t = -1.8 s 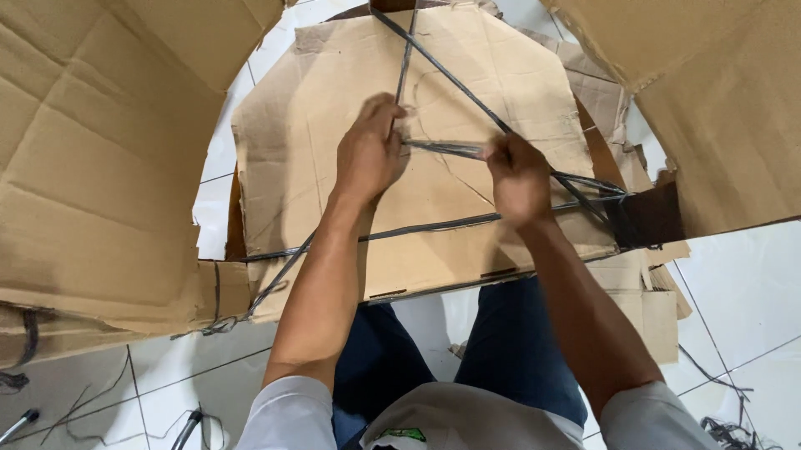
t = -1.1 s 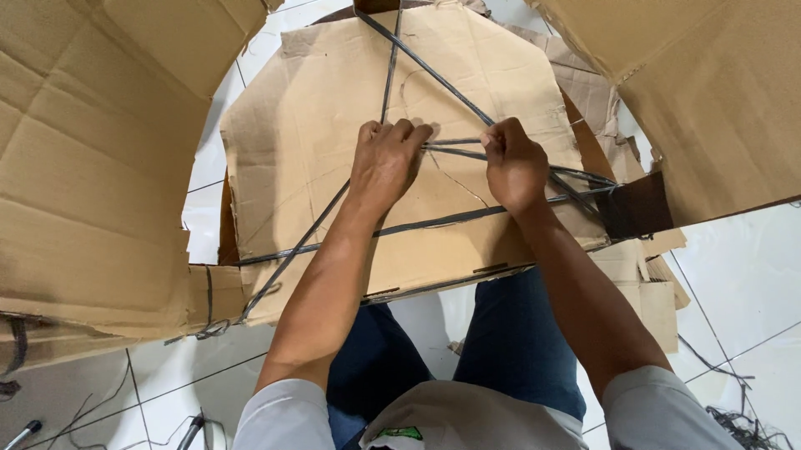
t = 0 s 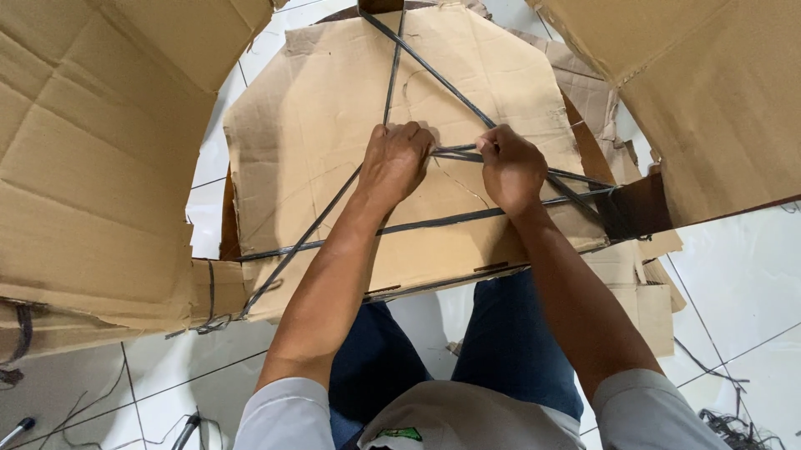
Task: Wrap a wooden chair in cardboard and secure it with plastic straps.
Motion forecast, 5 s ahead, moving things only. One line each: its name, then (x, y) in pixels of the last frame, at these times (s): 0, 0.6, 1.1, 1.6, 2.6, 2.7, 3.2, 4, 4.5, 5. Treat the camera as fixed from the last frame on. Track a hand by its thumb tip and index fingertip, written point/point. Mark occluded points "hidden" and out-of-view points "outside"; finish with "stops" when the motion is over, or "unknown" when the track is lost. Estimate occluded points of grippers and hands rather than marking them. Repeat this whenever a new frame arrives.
black plastic strap: (443, 150) (447, 150) (435, 148) (430, 154) (387, 139) (387, 136) (384, 126) (387, 122) (381, 121) (387, 129)
left hand: (432, 150)/(430, 144) (434, 147)/(436, 149) (432, 154)/(434, 128) (425, 149)/(420, 126) (360, 115)/(366, 111) (360, 115)/(369, 115) (365, 122)/(359, 108) (378, 120)/(376, 118) (380, 123)/(366, 118) (383, 123)/(368, 117)
right hand: (482, 141)/(486, 146) (484, 139)/(490, 143) (448, 170)/(437, 154) (426, 167)/(433, 152) (420, 147)/(419, 152) (404, 149)/(406, 155) (360, 87)/(362, 96) (360, 80)/(363, 80) (382, 92)/(380, 80) (380, 147)/(407, 103)

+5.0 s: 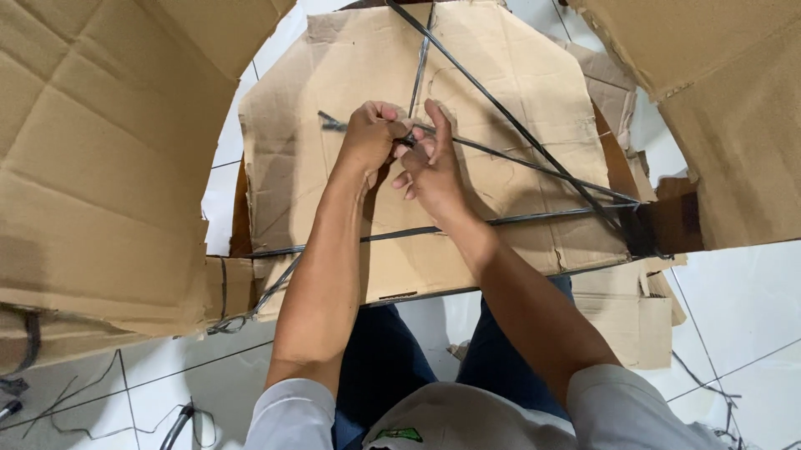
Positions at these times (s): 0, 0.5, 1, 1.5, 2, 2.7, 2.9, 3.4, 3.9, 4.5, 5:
left hand: (409, 125)/(394, 117) (405, 123)/(395, 116) (401, 126)/(407, 122) (416, 141)/(405, 116) (408, 136)/(404, 127) (404, 137)/(398, 112) (404, 136)/(395, 114) (401, 134)/(390, 112) (397, 130)/(391, 114) (399, 125)/(395, 120) (412, 142)/(411, 143)
right hand: (406, 150)/(437, 106) (427, 144)/(432, 123) (438, 140)/(432, 145) (385, 62)/(394, 55) (406, 72)/(407, 64) (417, 161)/(410, 123) (425, 145)/(418, 133) (439, 119)/(431, 120) (435, 126)/(430, 140) (395, 70)/(396, 87) (448, 135)/(455, 142)

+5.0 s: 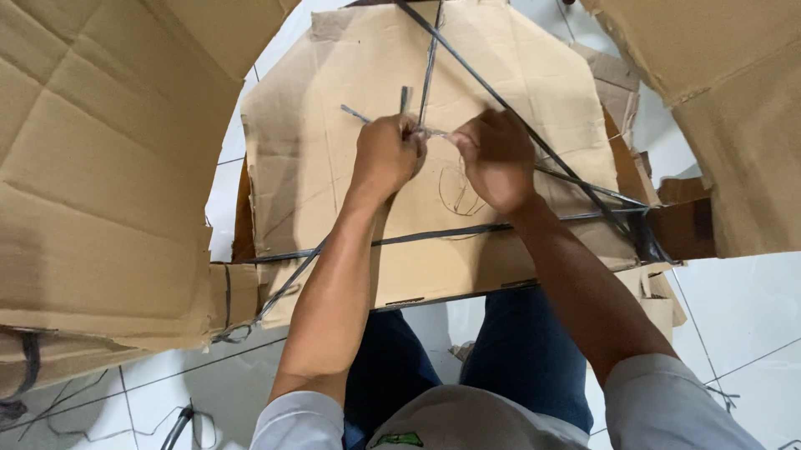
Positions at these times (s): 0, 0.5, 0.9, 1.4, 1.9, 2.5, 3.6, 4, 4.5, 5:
black plastic strap: (425, 130) (418, 135) (417, 135) (416, 128) (407, 131) (411, 130) (409, 131) (403, 145) (407, 136) (407, 136)
left hand: (418, 141)/(417, 142) (417, 132)/(419, 141) (419, 134)/(420, 144) (424, 137)/(424, 142) (418, 135)/(417, 139) (419, 137)/(419, 140) (416, 150)/(402, 140) (393, 200)/(391, 172) (410, 231)/(378, 180) (421, 229)/(381, 182)
right hand: (456, 135)/(463, 142) (448, 209)/(461, 181) (502, 290)/(503, 298) (615, 350)/(615, 341) (468, 294)/(467, 298) (491, 279)/(487, 257) (397, 240)/(400, 249) (392, 281)/(399, 285) (424, 288)/(415, 276) (488, 307)/(482, 305)

